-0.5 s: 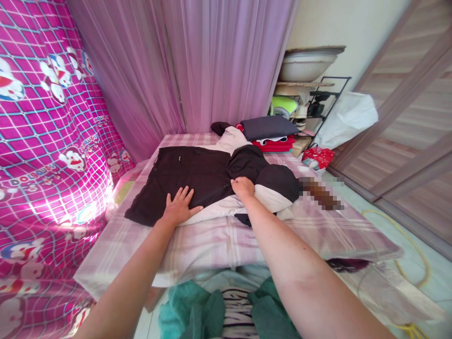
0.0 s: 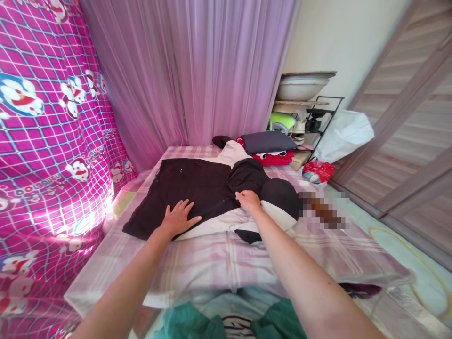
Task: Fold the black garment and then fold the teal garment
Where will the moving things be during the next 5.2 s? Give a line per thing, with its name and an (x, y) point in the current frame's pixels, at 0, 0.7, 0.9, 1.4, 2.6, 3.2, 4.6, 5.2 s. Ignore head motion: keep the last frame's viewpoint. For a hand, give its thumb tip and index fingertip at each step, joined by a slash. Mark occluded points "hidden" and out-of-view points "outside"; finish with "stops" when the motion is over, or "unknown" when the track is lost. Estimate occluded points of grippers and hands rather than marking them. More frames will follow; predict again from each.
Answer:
black and white jacket: (210, 192) (209, 202) (207, 198) stops
left hand: (200, 215)/(194, 204) (187, 170)/(190, 168) (190, 165)/(193, 162) (193, 168)/(195, 165) stops
right hand: (237, 193)/(236, 200) (211, 168)/(209, 172) (203, 165)/(202, 168) (202, 166)/(203, 168) (200, 166)/(201, 167) (203, 166)/(203, 169) (199, 164)/(199, 166) (203, 166)/(203, 168)

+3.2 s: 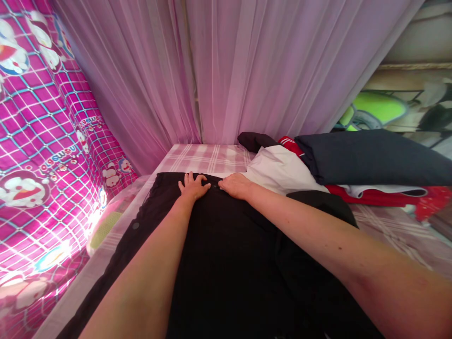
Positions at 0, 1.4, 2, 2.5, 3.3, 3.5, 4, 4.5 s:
black and white jacket: (230, 256) (226, 253) (227, 253) (229, 254) (234, 256) (235, 256) (238, 258) (239, 263)
left hand: (209, 184)/(204, 181) (207, 184)/(207, 182) (206, 184)/(206, 183) (209, 182)/(206, 184) (209, 182)/(207, 185) (209, 182)/(207, 185) (217, 185)/(218, 181) (208, 224)/(207, 209)
right hand: (219, 188)/(220, 190) (214, 184)/(212, 185) (220, 187)/(219, 188) (216, 184)/(216, 189) (249, 194)/(247, 195) (254, 197)/(252, 199) (255, 204)/(249, 193) (300, 233)/(289, 224)

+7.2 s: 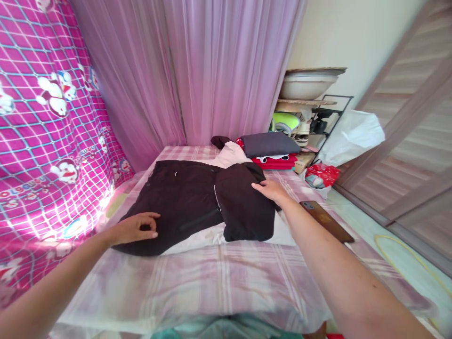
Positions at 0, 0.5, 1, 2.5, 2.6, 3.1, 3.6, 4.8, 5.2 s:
black and white jacket: (208, 202) (211, 199) (214, 189) (216, 203) (215, 204) (212, 198) (214, 198) (223, 193) (219, 195)
left hand: (159, 236)/(155, 236) (128, 242)/(136, 233) (153, 195)/(151, 191) (168, 212)/(170, 205) (169, 213)/(170, 211) (169, 209)/(166, 210) (169, 211)/(166, 211) (240, 146)/(239, 147) (243, 169)/(246, 160)
right hand: (252, 187)/(255, 187) (275, 169)/(276, 164) unknown

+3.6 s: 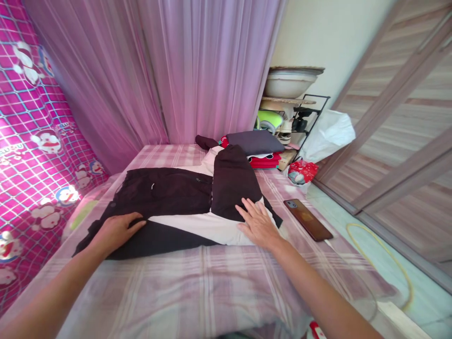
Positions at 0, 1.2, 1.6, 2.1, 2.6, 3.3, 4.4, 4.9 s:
black and white jacket: (198, 202) (206, 198) (203, 200) (191, 203) (191, 208) (190, 205) (197, 204) (195, 201)
left hand: (146, 221)/(143, 220) (225, 145)/(224, 146) (228, 170)/(231, 160) (228, 216)/(229, 200) (166, 224)/(165, 209) (147, 227)/(139, 215) (230, 170)/(238, 170) (214, 160)/(214, 160)
right hand: (238, 225)/(234, 209) (253, 217)/(248, 211) (247, 214)/(244, 207) (238, 206)/(235, 198) (233, 209)/(233, 199) (233, 209)/(232, 199) (240, 210)/(240, 199) (242, 210)/(242, 199)

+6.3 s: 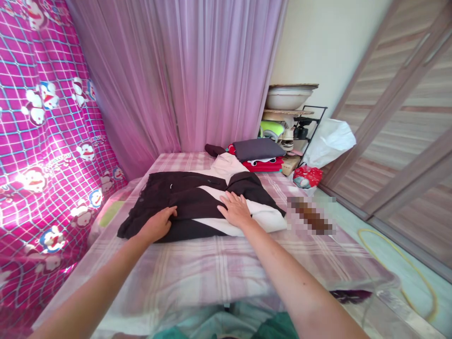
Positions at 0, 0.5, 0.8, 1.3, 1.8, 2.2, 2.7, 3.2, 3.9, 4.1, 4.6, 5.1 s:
left hand: (166, 220)/(177, 216) (210, 200)/(207, 193) (211, 204)/(205, 196) (189, 207)/(185, 198) (187, 209)/(184, 200) (188, 205)/(187, 199) (185, 212)/(184, 203) (178, 241)/(182, 213) (177, 231)/(174, 218) (193, 204)/(192, 201) (210, 206)/(210, 198) (210, 205)/(211, 200)
right hand: (215, 204)/(217, 196) (217, 205)/(219, 197) (240, 209)/(238, 199) (252, 210)/(249, 200) (226, 201)/(225, 192) unknown

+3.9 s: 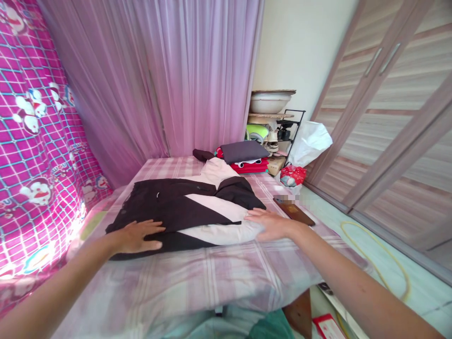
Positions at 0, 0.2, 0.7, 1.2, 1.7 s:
left hand: (163, 239)/(161, 226) (179, 210)/(179, 207) (199, 211)/(198, 203) (198, 209)/(199, 204) unknown
right hand: (258, 238)/(242, 220) (241, 197)/(236, 190) (223, 193)/(225, 188) stops

